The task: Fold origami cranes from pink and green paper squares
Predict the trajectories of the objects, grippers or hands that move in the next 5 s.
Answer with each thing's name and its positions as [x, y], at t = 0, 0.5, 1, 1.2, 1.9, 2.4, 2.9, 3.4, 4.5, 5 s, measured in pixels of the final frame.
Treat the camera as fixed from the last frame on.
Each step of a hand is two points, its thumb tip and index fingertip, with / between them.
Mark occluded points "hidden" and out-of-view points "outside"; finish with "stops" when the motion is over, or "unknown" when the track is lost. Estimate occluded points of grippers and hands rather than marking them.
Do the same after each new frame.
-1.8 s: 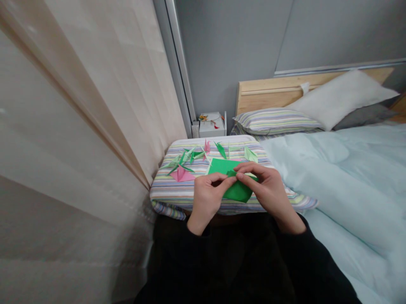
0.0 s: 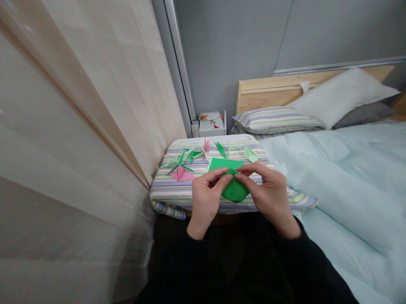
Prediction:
left hand: [233, 174]/[231, 171] [234, 175]/[231, 169] [230, 174]/[228, 172] [227, 172]/[223, 170] [234, 186]/[232, 181] [232, 186]/[229, 183] [231, 185]/[228, 182] [234, 183]/[229, 179] [232, 178]/[228, 171] [228, 175]/[227, 177]
right hand: [238, 173]/[236, 173] [238, 174]/[237, 173] [235, 174]/[238, 171] [236, 177]/[240, 181] [241, 177]/[244, 186] [240, 177]/[243, 180] [239, 177]/[242, 178] [239, 175]/[244, 174] [244, 170]/[243, 173] [233, 175]/[235, 178]

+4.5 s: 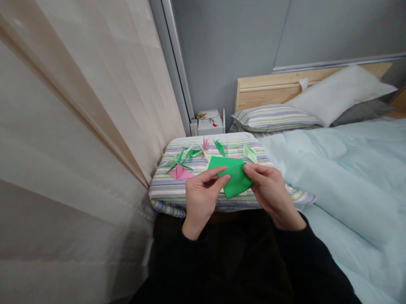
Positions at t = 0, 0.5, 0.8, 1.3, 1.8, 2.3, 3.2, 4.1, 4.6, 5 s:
creased green origami paper: [235, 181] [231, 184] [230, 191] [226, 186] [223, 189] [226, 187] [230, 186] [219, 181] [222, 185] [226, 186]
left hand: [230, 176]/[227, 168] [227, 173]/[226, 175] [232, 175]/[229, 177] [223, 169]/[219, 172] [224, 172]/[222, 175] [221, 170]/[219, 172] [227, 175]/[227, 179] [212, 164]/[210, 167] [217, 169]/[218, 170] [216, 166]/[222, 174]
right hand: [243, 167]/[242, 170] [232, 173]/[233, 176] [231, 179]/[232, 184] [235, 179]/[238, 175] [229, 185]/[238, 189] [234, 178]/[238, 173] [236, 171]/[236, 176] [238, 177]/[238, 167] [232, 182]/[232, 174] [235, 178]/[233, 178]

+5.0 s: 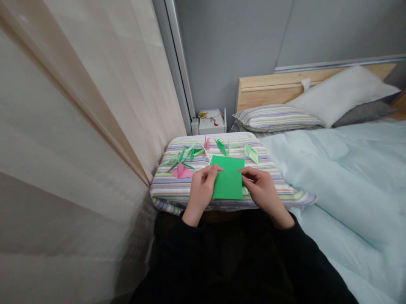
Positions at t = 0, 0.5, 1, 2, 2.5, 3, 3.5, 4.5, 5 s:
creased green origami paper: [228, 185] [231, 177] [226, 179] [235, 186] [234, 193] [234, 191] [234, 194] [232, 201] [230, 201]
left hand: [218, 165]/[224, 173] [227, 169]/[227, 176] [221, 165]/[229, 166] [221, 180]/[225, 178] [222, 178]/[231, 176] [235, 176]/[229, 180] [232, 173]/[231, 167] [235, 180]/[235, 175] [232, 180]/[232, 174]
right hand: [237, 177]/[235, 177] [240, 176]/[245, 188] [231, 181]/[233, 187] [253, 176]/[248, 179] [232, 187]/[235, 187] [238, 177]/[244, 187] [240, 179]/[247, 191] [235, 180]/[242, 179] [236, 179]/[244, 179]

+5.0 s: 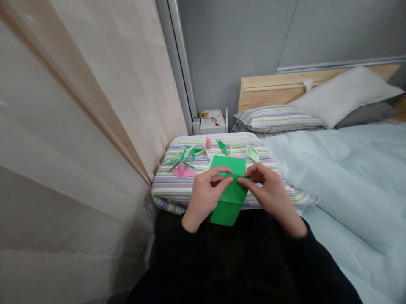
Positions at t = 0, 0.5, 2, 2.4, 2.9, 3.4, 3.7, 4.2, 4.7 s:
creased green origami paper: [231, 200] [234, 202] [246, 204] [245, 202] [246, 200] [242, 205] [236, 195] [241, 184] [231, 168]
left hand: [233, 180]/[233, 174] [238, 181]/[236, 176] [238, 181]/[237, 175] [236, 177]/[234, 173] [238, 182]/[234, 180] [239, 180]/[233, 186] [224, 167]/[221, 179] [222, 174]/[218, 182] [224, 170]/[223, 174]
right hand: [238, 179]/[245, 178] [238, 179]/[241, 184] [239, 173]/[241, 176] [240, 173]/[243, 178] [240, 176]/[242, 187] [235, 184]/[242, 195] [237, 184]/[248, 196] [260, 168]/[259, 176] [244, 170]/[242, 171]

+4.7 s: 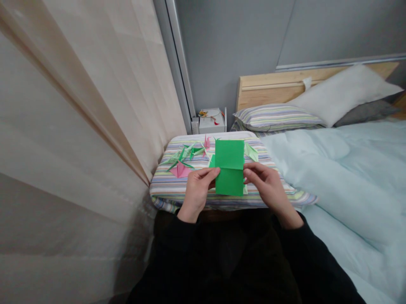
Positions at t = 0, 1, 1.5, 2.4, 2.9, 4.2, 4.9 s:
creased green origami paper: [230, 168] [235, 186] [231, 191] [232, 187] [233, 191] [242, 176] [240, 194]
left hand: [222, 169]/[221, 174] [235, 191]/[235, 185] [215, 172]/[214, 189] [223, 174]/[216, 185] [228, 173]/[223, 181] [224, 178]/[227, 167] [232, 184]/[233, 183]
right hand: [242, 170]/[240, 170] [243, 174]/[243, 180] [239, 180]/[244, 191] [243, 183]/[242, 187] [240, 189]/[239, 191] [252, 178]/[252, 169] [249, 186]/[249, 181]

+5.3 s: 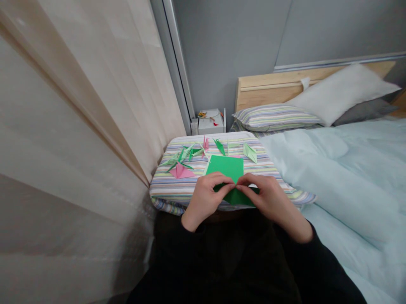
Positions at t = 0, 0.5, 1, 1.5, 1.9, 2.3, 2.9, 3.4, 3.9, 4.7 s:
creased green origami paper: [237, 196] [232, 191] [243, 185] [241, 179] [236, 185] [234, 188] [235, 193] [237, 195] [237, 195] [233, 183]
left hand: [235, 184]/[237, 188] [226, 180]/[225, 183] [212, 172]/[212, 173] [221, 175]/[227, 174] [226, 177]/[232, 175] [231, 180]/[234, 180] [233, 182]/[236, 184] [237, 184]/[239, 186] [234, 181]/[238, 181] [226, 173]/[222, 170]
right hand: [237, 186]/[236, 190] [249, 182]/[249, 188] [263, 176]/[262, 181] [261, 178]/[260, 182] [254, 181]/[252, 184] [241, 182]/[240, 181] [240, 185]/[240, 187] [240, 185]/[240, 189] [239, 180]/[241, 185] [234, 178]/[238, 180]

